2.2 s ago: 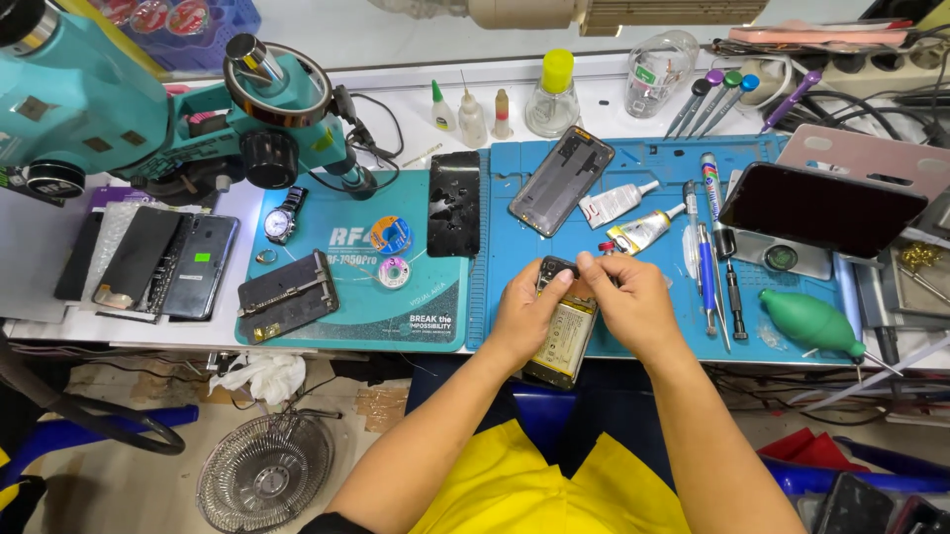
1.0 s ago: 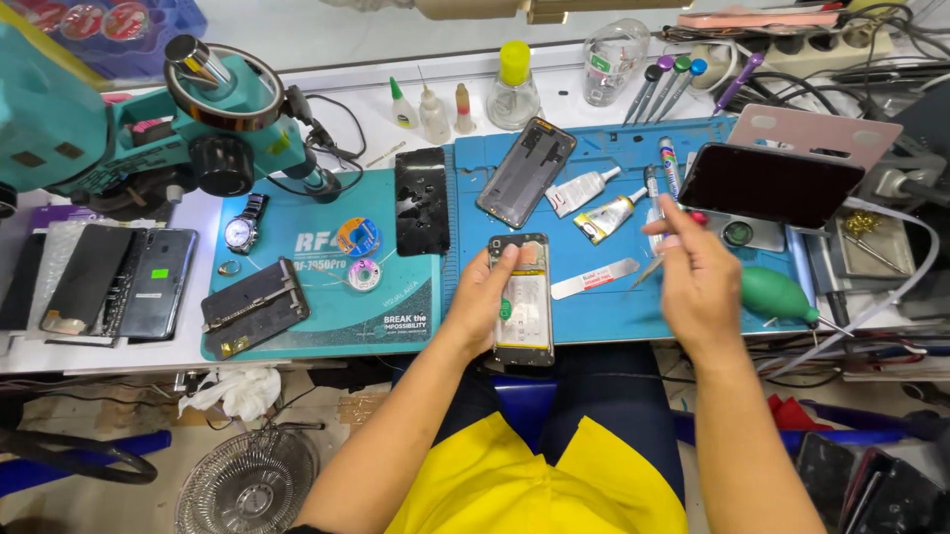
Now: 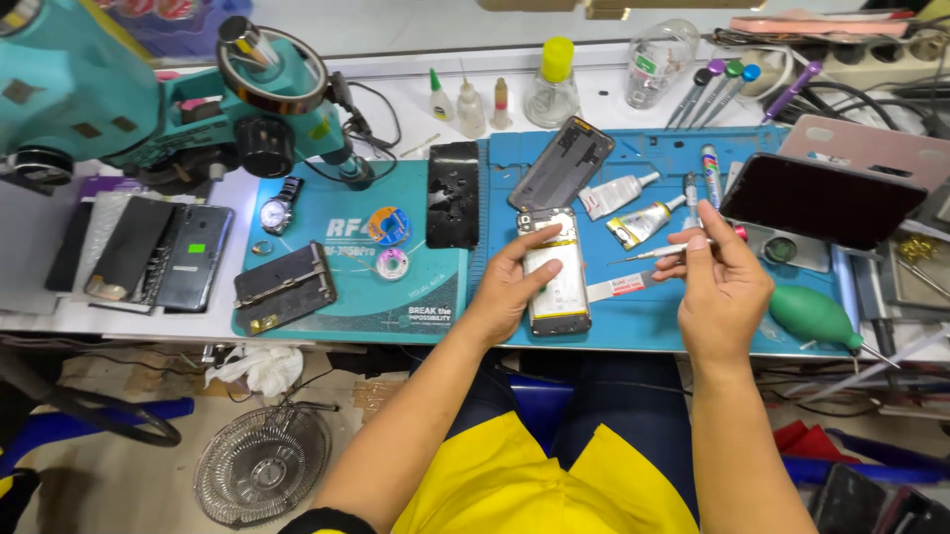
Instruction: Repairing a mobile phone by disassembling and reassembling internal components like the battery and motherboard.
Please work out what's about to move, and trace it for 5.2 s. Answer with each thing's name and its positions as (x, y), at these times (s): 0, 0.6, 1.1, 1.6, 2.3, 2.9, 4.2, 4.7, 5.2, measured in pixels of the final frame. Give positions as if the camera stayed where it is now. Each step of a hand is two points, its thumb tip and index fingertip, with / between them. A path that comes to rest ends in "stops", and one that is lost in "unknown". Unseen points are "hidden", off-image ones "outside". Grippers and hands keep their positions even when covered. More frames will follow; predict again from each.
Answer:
opened phone body with exposed battery: (554, 271) (551, 273) (550, 271) (526, 270) (466, 249) (461, 243) (464, 244) (480, 252) (569, 278)
silver screwdriver with red cap: (680, 248) (691, 232) (656, 229) (649, 269) (697, 239) (777, 142) (713, 117) (700, 96) (677, 136)
flat metal pry tool with red label: (615, 286) (615, 286) (615, 286) (612, 289) (649, 266) (689, 241) hidden hidden hidden
silver and yellow glue tube: (643, 224) (643, 224) (643, 224) (643, 224) (643, 224) (708, 150) (645, 237) stops
white glue tube: (615, 194) (615, 194) (615, 194) (615, 194) (615, 194) (615, 194) (666, 130) (649, 162) (660, 166)
left hand: (570, 267)/(564, 224) (555, 249)/(557, 249) (546, 248)/(556, 245) (504, 236)/(513, 228) (443, 219)/(448, 201) (429, 217)/(438, 201) (433, 212)/(444, 198) (455, 222)/(467, 204) (567, 265)/(578, 241)
right hand: (701, 238)/(703, 204) (710, 225)/(714, 188) (675, 223)/(678, 189) (635, 292)/(626, 272) (680, 265)/(674, 239) (721, 155)/(713, 141) (677, 160)/(697, 159) (674, 116)/(670, 88) (670, 150)/(647, 129)

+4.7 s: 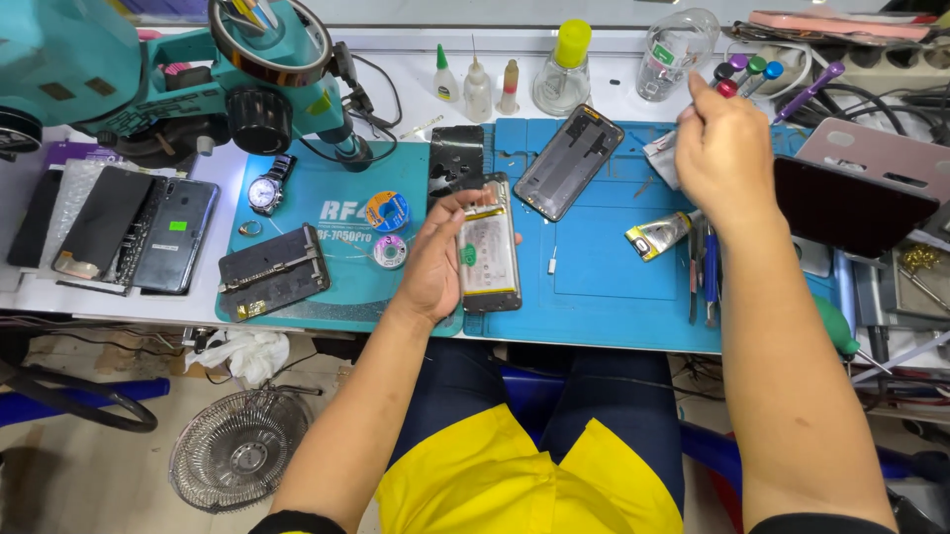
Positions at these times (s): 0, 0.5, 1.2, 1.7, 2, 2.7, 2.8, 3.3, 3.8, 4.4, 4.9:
opened phone body with exposed battery: (487, 245) (578, 275) (580, 274) (582, 278) stops
silver screwdriver with red cap: (724, 92) (694, 132) (674, 210) (645, 240) (652, 239) (652, 247) (653, 249) (657, 231) (651, 230) (651, 222) (647, 219)
white glue tube: (663, 157) (675, 163) (690, 170) stops
left hand: (462, 212)/(475, 193) (577, 262)/(588, 236) (578, 254)/(584, 239) (575, 252)/(583, 255) (572, 250)/(586, 257) (577, 252)/(589, 254) (579, 254)/(591, 254) (593, 286)/(577, 197) (589, 284)/(571, 196) (588, 286)/(559, 207) (580, 275)/(574, 213)
right hand: (693, 111)/(691, 81) (684, 145)/(661, 122) (692, 197)/(725, 148) (653, 235)/(695, 187) (661, 234)/(703, 185) (656, 238)/(681, 219) (655, 239)/(680, 224) (654, 223)/(670, 207) (629, 224)/(642, 201) (629, 207)/(642, 179) (640, 214)/(646, 174)

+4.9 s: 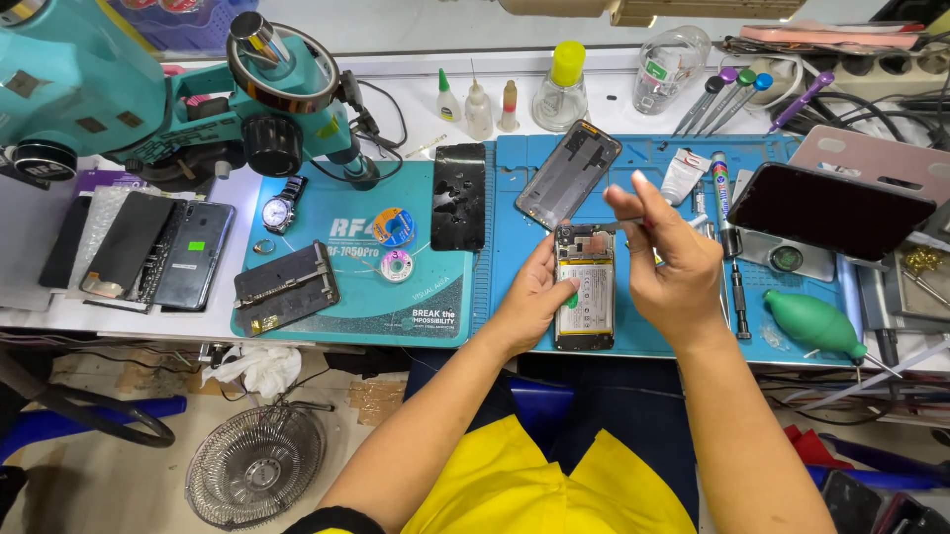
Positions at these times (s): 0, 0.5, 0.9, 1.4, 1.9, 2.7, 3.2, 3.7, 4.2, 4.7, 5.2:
opened phone body with exposed battery: (585, 288) (586, 287) (584, 288) (586, 289) (597, 274) (560, 257) (586, 273) (589, 280) stops
silver screwdriver with red cap: (635, 224) (636, 228) (635, 227) (637, 230) (660, 227) (666, 300) (705, 269) (666, 265) (662, 286) stops
left hand: (578, 281)/(570, 222) (580, 281)/(574, 225) (579, 280)/(573, 226) (577, 283)/(574, 223) (585, 292)/(601, 226) (538, 252)/(509, 209) (590, 286)/(593, 255) (598, 294)/(599, 282) (592, 291)/(592, 285) (592, 290)/(593, 282) (585, 280)/(595, 280)
right hand: (630, 219)/(632, 181) (626, 221)/(626, 193) (634, 224)/(638, 181) (639, 224)/(647, 187) (627, 253)/(620, 231) (682, 279)/(689, 249) (714, 256)/(769, 220) (676, 252)/(720, 217) (660, 278)/(706, 267) (661, 280)/(707, 283) (664, 279)/(712, 283)

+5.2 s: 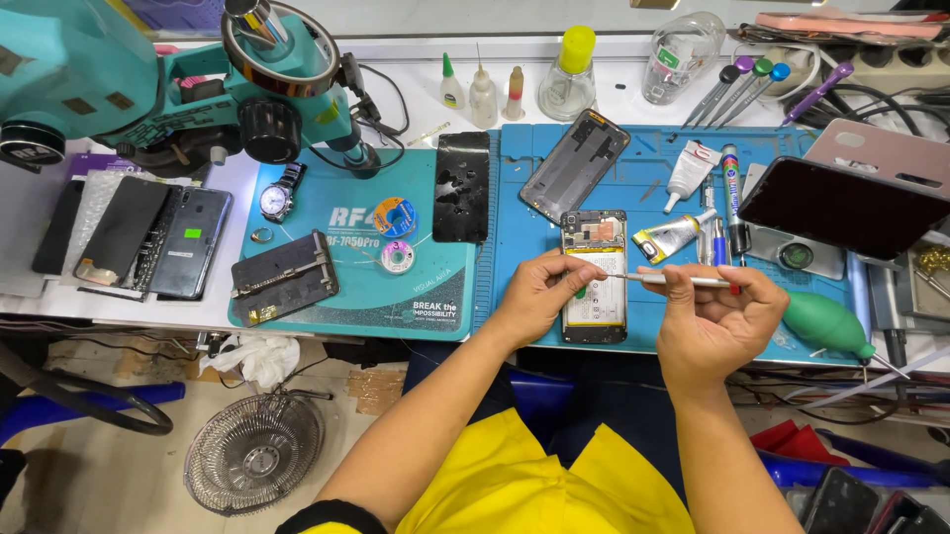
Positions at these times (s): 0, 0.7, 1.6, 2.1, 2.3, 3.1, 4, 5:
silver screwdriver with red cap: (675, 279) (666, 273) (672, 240) (667, 236) (667, 238) (667, 228) (657, 236) (636, 240)
left hand: (591, 271)/(601, 272) (587, 266)/(597, 281) (598, 287)/(588, 198) (597, 290)/(584, 201) (597, 289)/(580, 194) (595, 292)/(575, 194) (594, 291)/(571, 198) (590, 290)/(598, 237)
right hand: (674, 271)/(724, 277) (666, 265)/(710, 261) (656, 230)/(701, 232) (644, 225)/(687, 227) (644, 227)/(687, 226) (671, 211)/(711, 208) (634, 224)/(679, 224) (616, 231)/(618, 217)

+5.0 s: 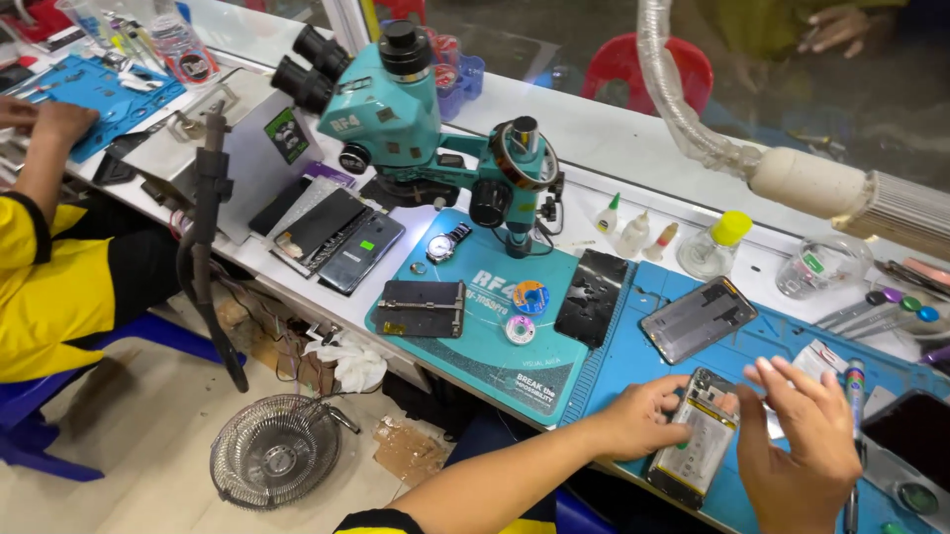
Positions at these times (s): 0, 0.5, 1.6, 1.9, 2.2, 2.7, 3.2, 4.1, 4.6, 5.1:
opened phone body with exposed battery: (696, 436) (699, 433) (697, 426) (700, 429) (698, 428) (696, 426) (614, 360) (599, 351) (598, 411) (599, 410)
dark phone back cover: (698, 319) (698, 319) (698, 319) (698, 319) (698, 319) (698, 319) (698, 319) (732, 326) (600, 345) (600, 345)
silver screwdriver with red cap: (766, 400) (761, 393) (771, 398) (803, 401) (796, 397) (790, 394) (759, 404) (722, 424) (712, 394) (752, 323)
left hand: (689, 432)/(708, 387) (690, 433)/(706, 382) (697, 427)/(709, 372) (694, 430)/(706, 376) (693, 428)/(705, 373) (691, 428)/(701, 373) (598, 353)/(576, 289) (587, 340)/(588, 291) (606, 339)/(603, 352) (606, 338)/(604, 352)
right hand: (746, 385)/(754, 373) (749, 382)/(770, 359) (746, 389)/(766, 369) (801, 403)/(843, 381) (794, 399)/(835, 376) (785, 395)/(819, 373) (748, 420)/(765, 386) (744, 370)/(737, 369) (684, 400)/(697, 394) (740, 343)/(752, 329)

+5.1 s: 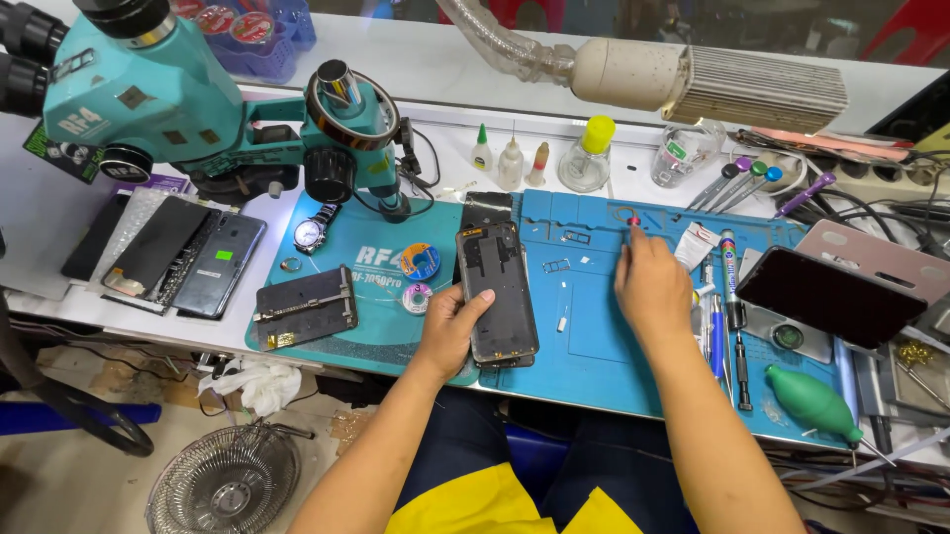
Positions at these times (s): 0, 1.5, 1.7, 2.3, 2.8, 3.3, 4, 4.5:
opened phone body with exposed battery: (508, 359) (516, 292) (525, 291) (525, 293) (595, 341) (577, 309) (610, 311) (578, 345)
dark phone back cover: (497, 292) (497, 284) (502, 286) (503, 291) (621, 329) (700, 330) (627, 309) (584, 342)
silver screwdriver with red cap: (634, 225) (634, 250) stops
left hand: (497, 286)/(499, 300) (492, 278)/(491, 294) (496, 281)/(496, 295) (499, 286)/(501, 301) (585, 333)/(581, 294) (540, 287)/(588, 267) (603, 306)/(610, 267) (560, 351)/(570, 348)
right hand: (628, 248)/(636, 232) (404, 124)/(410, 100) (81, 452)/(120, 367) (457, 495)/(470, 427) (618, 380)/(618, 359) (738, 375)/(677, 325) (617, 364)/(630, 309) (572, 391)/(591, 346)

